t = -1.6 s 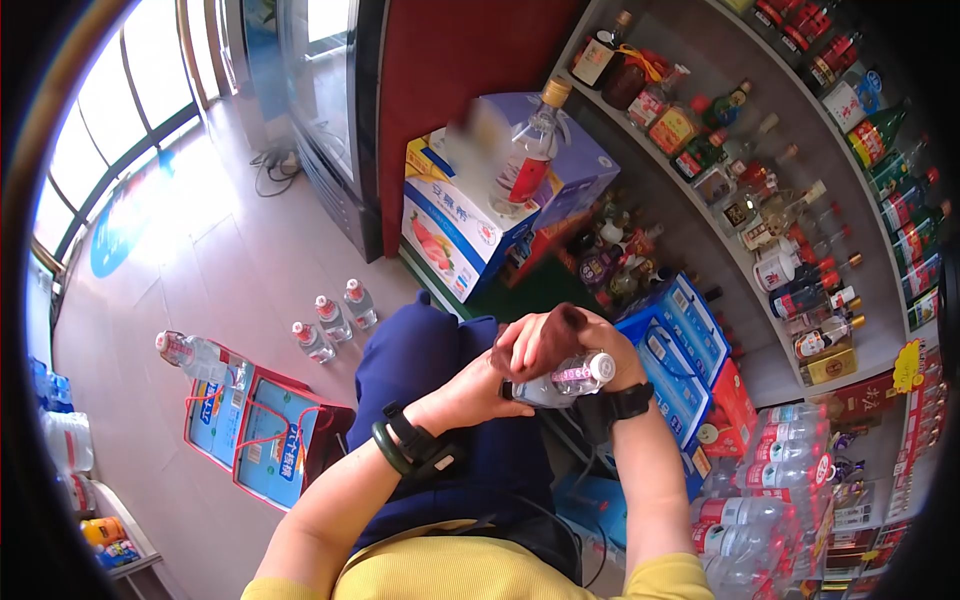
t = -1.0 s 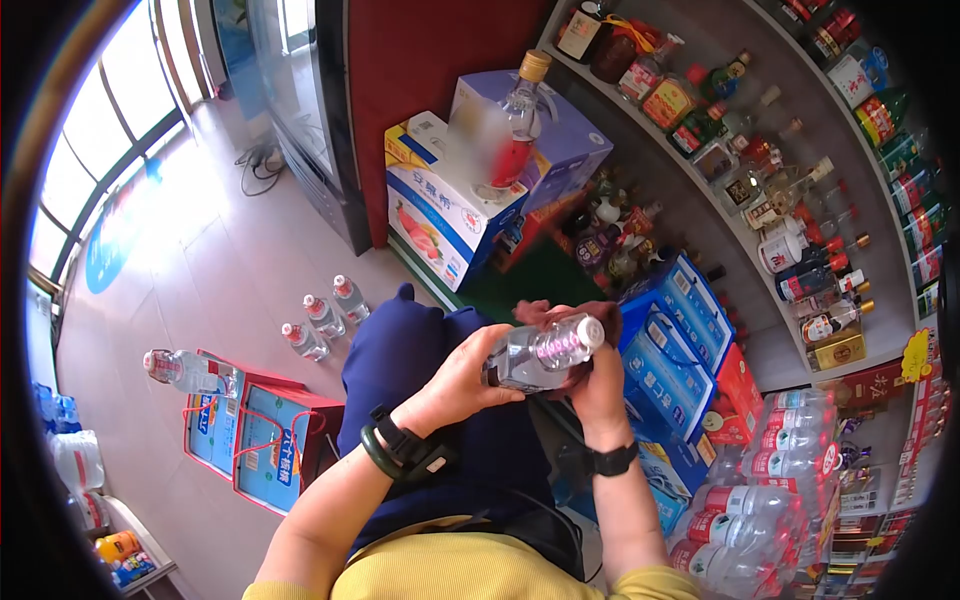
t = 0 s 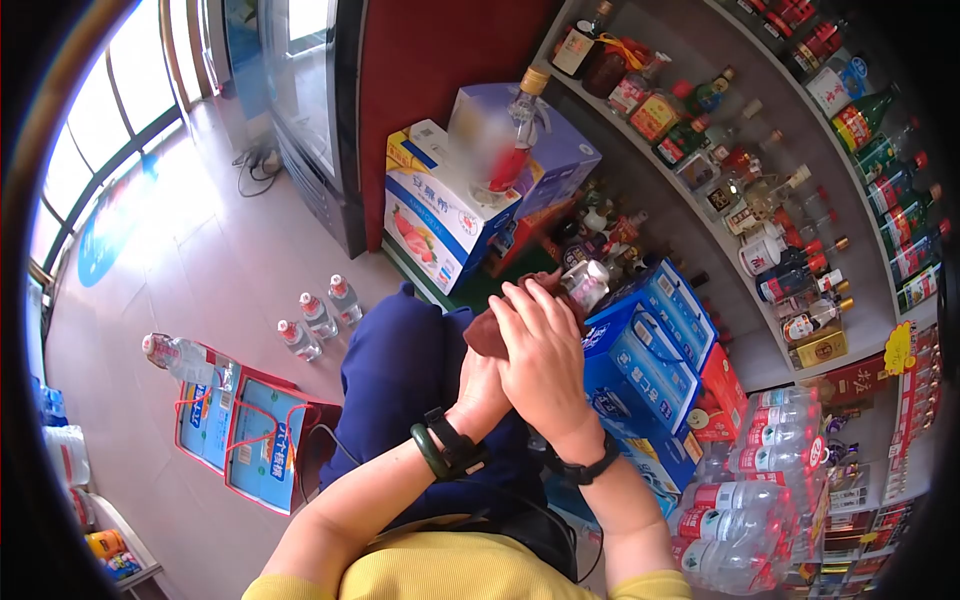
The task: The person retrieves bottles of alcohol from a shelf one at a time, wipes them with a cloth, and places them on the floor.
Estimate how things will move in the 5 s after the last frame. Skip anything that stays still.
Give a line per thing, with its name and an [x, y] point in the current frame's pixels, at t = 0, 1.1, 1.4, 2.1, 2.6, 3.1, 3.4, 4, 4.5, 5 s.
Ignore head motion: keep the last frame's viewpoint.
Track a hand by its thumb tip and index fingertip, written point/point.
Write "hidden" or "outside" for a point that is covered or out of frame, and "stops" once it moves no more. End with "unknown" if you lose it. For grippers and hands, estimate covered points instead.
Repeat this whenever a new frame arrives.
clear liquor bottle with white cap: [567, 300] [566, 293] [521, 305] [520, 309] [547, 368] [516, 330] [514, 312] [492, 350] [475, 357] [522, 343]
brown cloth: [502, 322] [532, 309] [556, 346] [542, 333] [556, 318] [560, 350] [532, 343] [543, 329] [506, 354] [559, 333]
left hand: [530, 353]/[530, 322] [527, 357]/[512, 311] [526, 353]/[492, 307] [518, 360]/[486, 310] [528, 396]/[518, 335] [521, 374]/[497, 319] [523, 357]/[500, 317] [501, 391]/[480, 310] [474, 354]/[456, 315] [532, 364]/[519, 300]
right hand: [506, 345]/[500, 298] [517, 353]/[512, 326] [559, 358]/[559, 335] [535, 341]/[559, 297] [591, 312]/[564, 292] [548, 363]/[558, 324] [522, 364]/[543, 319] [545, 346]/[543, 306] [502, 372]/[514, 331] [558, 343]/[551, 300]

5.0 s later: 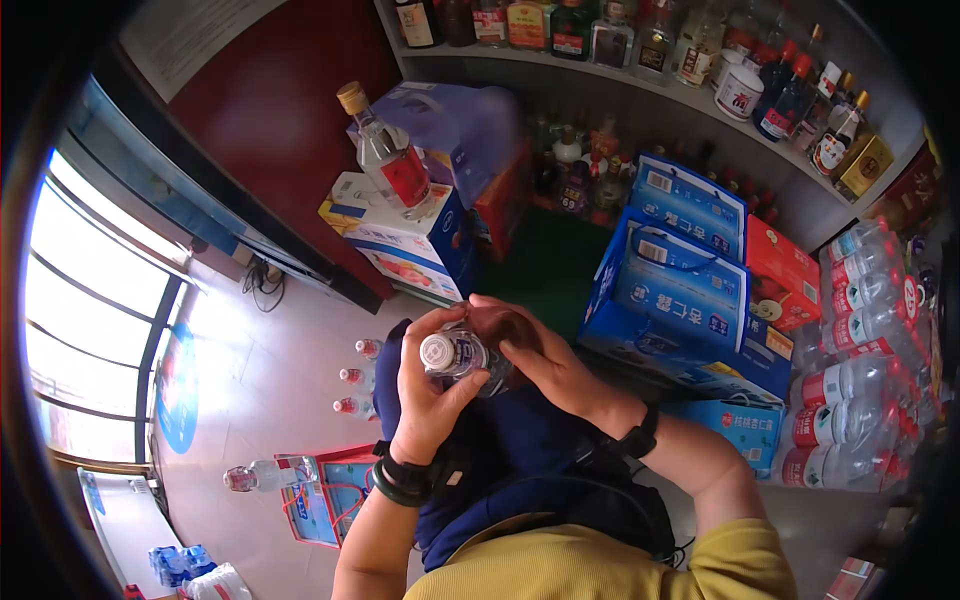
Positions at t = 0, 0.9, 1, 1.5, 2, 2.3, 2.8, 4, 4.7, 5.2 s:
clear liquor bottle with white cap: [468, 358] [447, 374] [455, 375] [476, 359] [466, 366] [474, 376] [467, 372] [435, 397] [394, 431] [409, 415]
brown cloth: [502, 328] [491, 340] [478, 331] [510, 320] [503, 332] [466, 327] [492, 346] [464, 359] [398, 424] [469, 369]
left hand: [487, 375]/[447, 316] [445, 396]/[405, 353] [454, 395]/[421, 350] [501, 397]/[426, 333] [484, 390]/[418, 332] [487, 401]/[428, 333] [474, 410]/[422, 364] [455, 427]/[378, 366] [370, 434]/[364, 415] [335, 415]/[339, 408]
right hand: [502, 342]/[480, 297] [488, 352]/[468, 331] [481, 347]/[455, 322] [509, 331]/[490, 313] [499, 341]/[482, 325] [480, 340]/[446, 318] [493, 356]/[472, 336] [474, 367]/[460, 347] [407, 437]/[360, 416] [486, 407]/[460, 375]

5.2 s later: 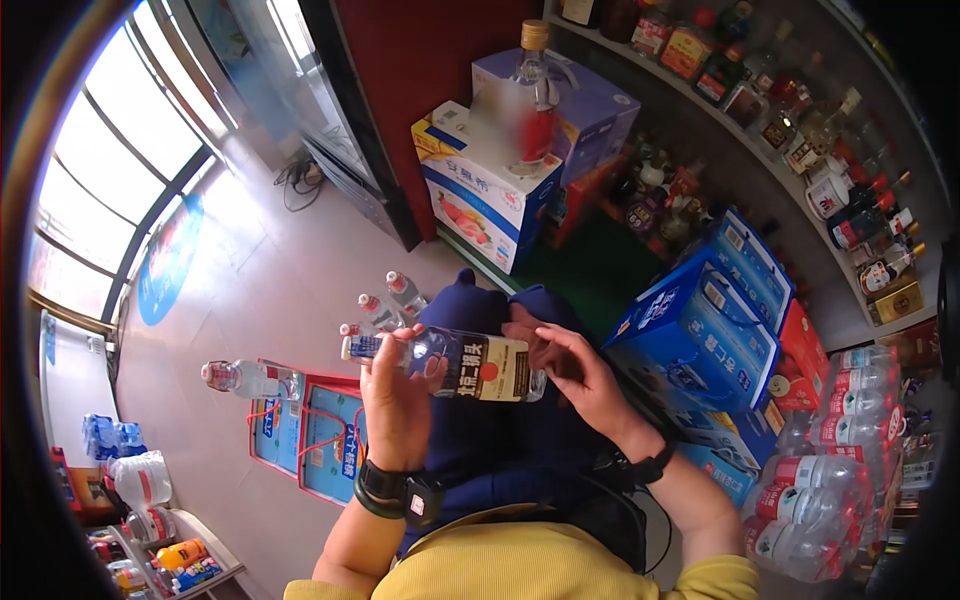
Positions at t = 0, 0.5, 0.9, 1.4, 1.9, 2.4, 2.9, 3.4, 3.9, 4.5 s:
clear liquor bottle with white cap: [458, 364] [377, 322] [376, 205] [431, 253] [431, 264] [429, 273] stops
brown cloth: [537, 339] [567, 362] [626, 315] [643, 320] [642, 302] [784, 329] [740, 345] stops
left hand: [388, 340]/[393, 334] [368, 307]/[350, 281] [379, 199]/[358, 189] [438, 251]/[423, 244] [435, 273]/[418, 255] [448, 246]/[437, 215] [634, 270]/[655, 226] [669, 182]/[673, 167] [629, 189]/[633, 179] [635, 174]/[639, 166]
right hand: [545, 382]/[535, 341] [569, 353]/[552, 322] [647, 316]/[646, 274] [649, 320]/[642, 309] [655, 284]/[658, 263] [812, 330]/[818, 302] [761, 355]/[772, 329] [721, 145]/[705, 142] [622, 105]/[623, 101] [596, 89]/[599, 91]

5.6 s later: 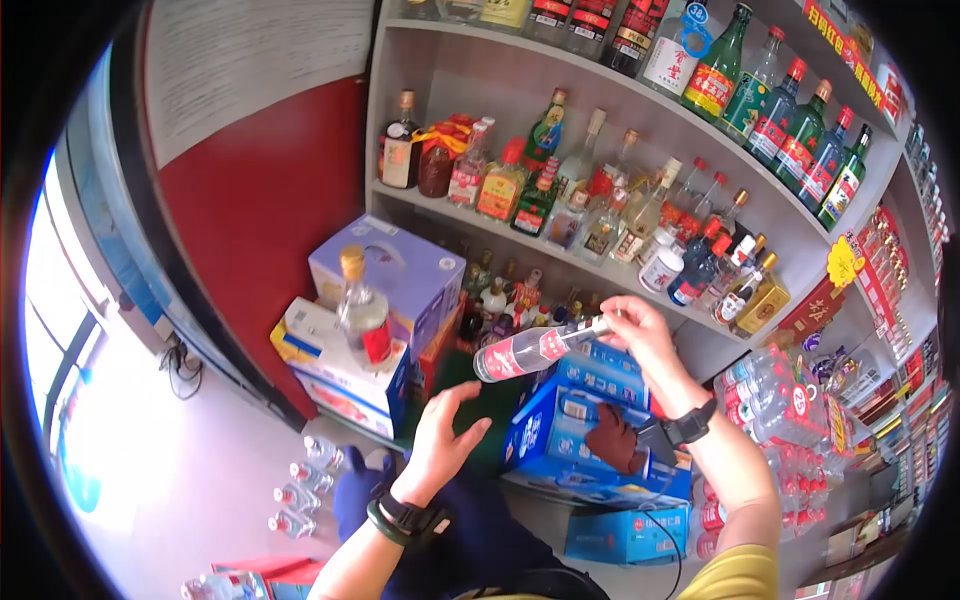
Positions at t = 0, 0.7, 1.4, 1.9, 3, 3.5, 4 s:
brown cloth: [614, 438] [614, 438] [614, 438] [614, 438] [612, 435] [478, 478] [462, 461]
clear bottle with red labels and gold cap: [533, 349] [522, 527] [531, 555] [511, 532] [480, 482] [474, 489] [462, 484]
left hand: [487, 425]/[474, 388] [519, 580]/[503, 511] outside/[515, 522] [515, 575]/[494, 499] [496, 507]/[462, 462] [497, 510]/[466, 470] [480, 506]/[445, 471]
right hand: [605, 313]/[601, 307] [557, 426]/[567, 416] [573, 462]/[583, 438] [538, 479]/[549, 465] [615, 441]/[609, 421] [482, 505]/[466, 478] [449, 449]/[440, 434]

